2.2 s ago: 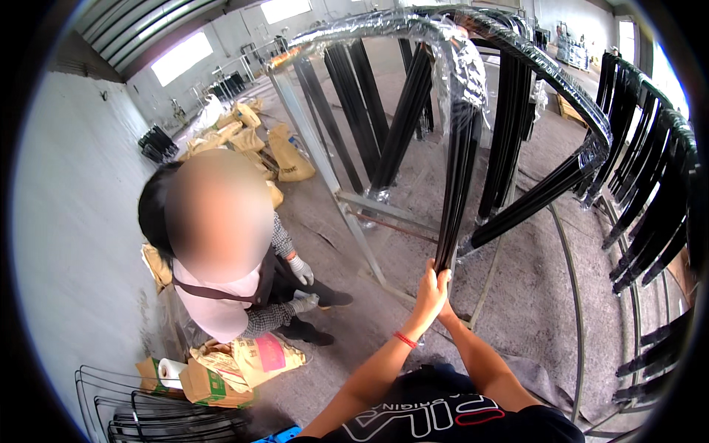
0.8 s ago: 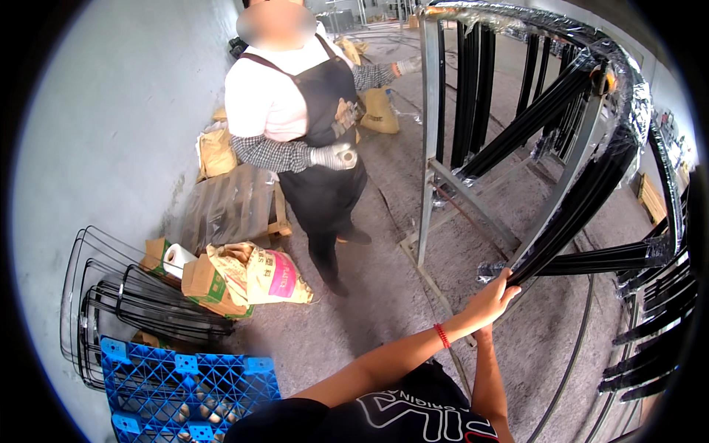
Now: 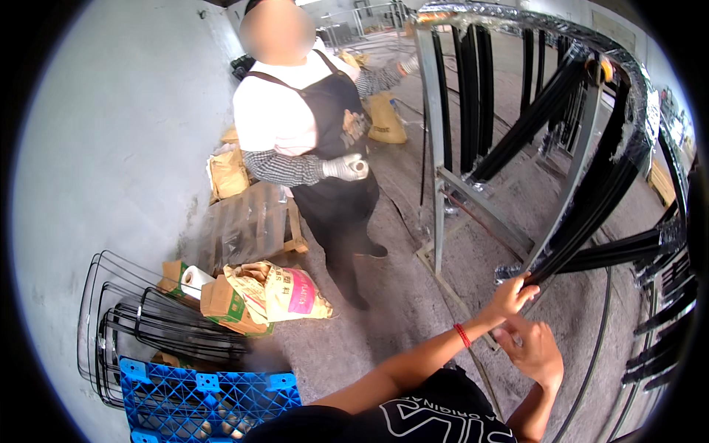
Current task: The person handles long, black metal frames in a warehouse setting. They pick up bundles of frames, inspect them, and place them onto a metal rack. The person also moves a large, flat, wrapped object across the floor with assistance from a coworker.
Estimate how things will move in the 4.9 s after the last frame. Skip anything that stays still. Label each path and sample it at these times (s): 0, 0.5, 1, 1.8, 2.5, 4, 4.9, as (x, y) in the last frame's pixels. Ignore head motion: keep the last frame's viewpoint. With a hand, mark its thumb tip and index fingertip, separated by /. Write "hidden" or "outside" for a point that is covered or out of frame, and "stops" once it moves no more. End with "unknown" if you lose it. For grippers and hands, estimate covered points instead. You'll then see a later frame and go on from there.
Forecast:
slim bundle of black U-shaped frames: (537, 23) (555, 26) (541, 28) (547, 31) (561, 26) (555, 33) (543, 35)
left hand: (536, 288)/(532, 276) (492, 306)/(489, 298) (490, 290)/(489, 282) (535, 298)/(533, 292) (554, 304)/(559, 283) (531, 302)/(535, 298) (517, 321)/(520, 321)
right hand: (498, 338)/(502, 320) (383, 335)/(342, 234) (392, 403)/(319, 359) (623, 316)/(622, 296) (587, 237)/(583, 247) stops

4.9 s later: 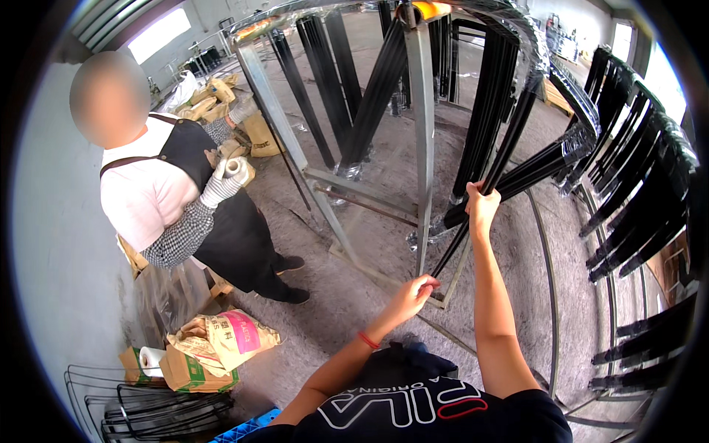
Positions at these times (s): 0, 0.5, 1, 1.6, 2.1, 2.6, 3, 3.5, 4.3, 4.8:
slim bundle of black U-shaped frames: (371, 2) outside outside outside outside outside outside (355, 1) (332, 2) (338, 7)
left hand: (432, 287)/(436, 285) (432, 286)/(436, 283) (440, 230)/(443, 208) (393, 46)/outside (368, 21)/outside (492, 13)/outside (497, 16)/(458, 7) outside/(433, 4) outside (382, 0)/outside
right hand: (471, 184)/(472, 191) (471, 186)/(472, 192) (461, 195)/(462, 202) (446, 211)/(446, 218) (452, 211)/(450, 216) (462, 205)/(483, 188) (504, 48)/(531, 9) (479, 22)/(478, 19) (459, 10)/(473, 10) (462, 14)/(475, 16)

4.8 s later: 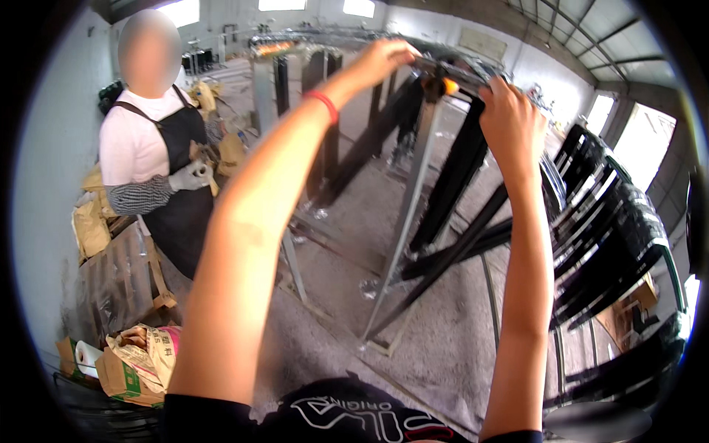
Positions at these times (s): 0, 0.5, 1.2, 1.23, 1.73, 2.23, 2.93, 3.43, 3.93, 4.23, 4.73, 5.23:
left hand: (419, 58)/(419, 55) (420, 56)/(417, 53) (418, 48)/(417, 50) (419, 48)/(418, 50) (419, 53)/(415, 54) (418, 54)/(416, 56) (399, 70)/(416, 51) (392, 69)/(413, 49) (389, 67)/(409, 48) (381, 59)/(401, 48) (351, 55)/(370, 37) (343, 59)/(350, 37)
right hand: (487, 92)/(496, 96) (494, 92)/(497, 84) (493, 96)/(495, 76) (494, 96)/(496, 76) (492, 102)/(496, 80) (490, 105)/(497, 81) (492, 107)/(498, 82) (489, 102)/(493, 77) (488, 104)/(494, 78) stops

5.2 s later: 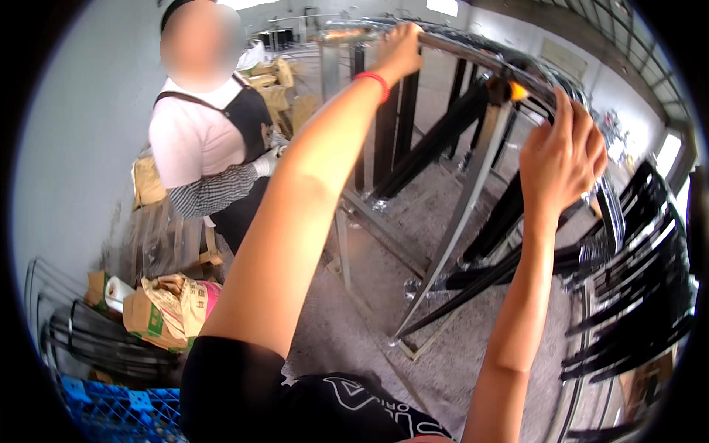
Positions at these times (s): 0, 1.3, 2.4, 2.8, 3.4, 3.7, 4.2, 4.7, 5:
slim bundle of black U-shaped frames: (443, 43) (452, 50) (488, 63) (476, 62) (496, 65) (494, 58) (482, 55) stops
left hand: (413, 59)/(420, 37) (403, 57)/(391, 22) (329, 347)/(341, 343) (424, 327)/(444, 311) (526, 260)/(513, 269) (508, 271)/(499, 262) (417, 361)/(426, 356) (436, 345)/(442, 341) (439, 335)/(449, 331)
right hand: (553, 132)/(561, 98) (538, 123)/(552, 89) (462, 331)/(479, 318) (455, 286)/(466, 278) (458, 275)/(460, 277) (463, 280)/(467, 278) (425, 359)/(424, 354) (439, 344)/(438, 338) (448, 330)/(446, 323)

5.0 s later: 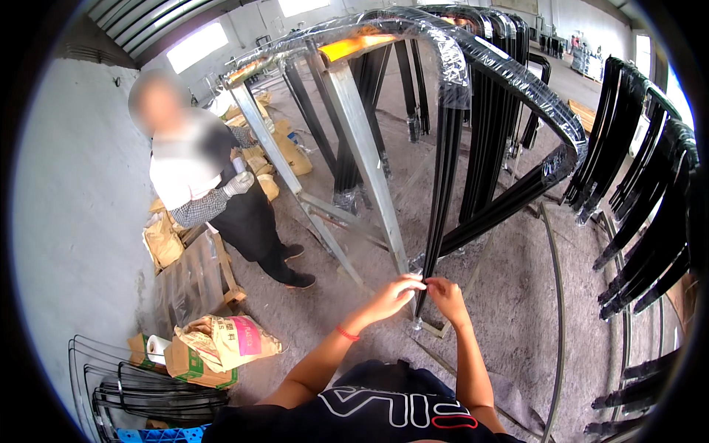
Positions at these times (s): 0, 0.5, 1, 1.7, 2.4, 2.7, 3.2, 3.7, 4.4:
slim bundle of black U-shaped frames: (338, 31) (338, 31) (338, 31) (338, 31) (452, 220) (452, 221) (456, 210) stops
left hand: (414, 293)/(423, 287) (425, 273)/(432, 261) (426, 282)/(434, 268) (415, 255)/(419, 232) (451, 234)/(450, 242) (456, 236)/(453, 234) (460, 293)/(478, 271) unknown
right hand: (432, 287)/(430, 282) (442, 255)/(453, 231) (445, 252)/(457, 229) (426, 216)/(452, 197) (462, 276)/(465, 258) (445, 286)/(446, 266) outside unknown

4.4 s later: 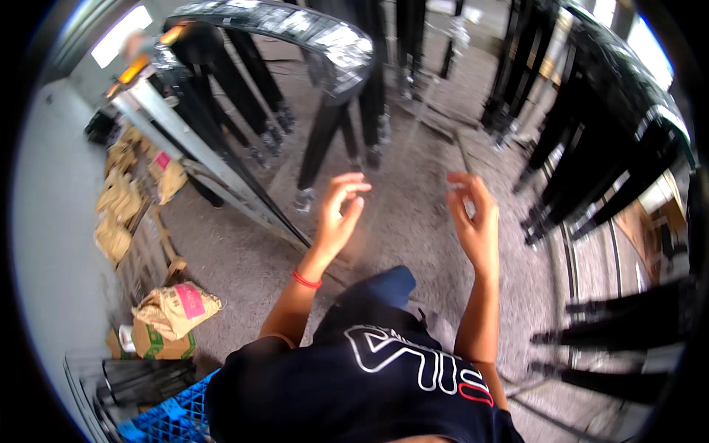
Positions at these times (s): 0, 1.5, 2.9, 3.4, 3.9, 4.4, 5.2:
wide plastic-wrapped bundle of black frames with white label: (266, 19) (267, 28) (257, 32) (288, 38) (279, 11) (275, 15) (268, 17)
left hand: (362, 197)/(364, 185) (320, 127)/(303, 126) (322, 128)/(306, 126) (333, 137)/(313, 139) (338, 128)/(320, 129) (334, 132)/(317, 132) (340, 123)/(317, 124)
right hand: (453, 195)/(456, 176) (337, 85)/(330, 56) (340, 103)/(327, 65) (362, 92)/(343, 71) (363, 80)/(347, 65) (363, 85)/(347, 64) (363, 72)/(346, 58)

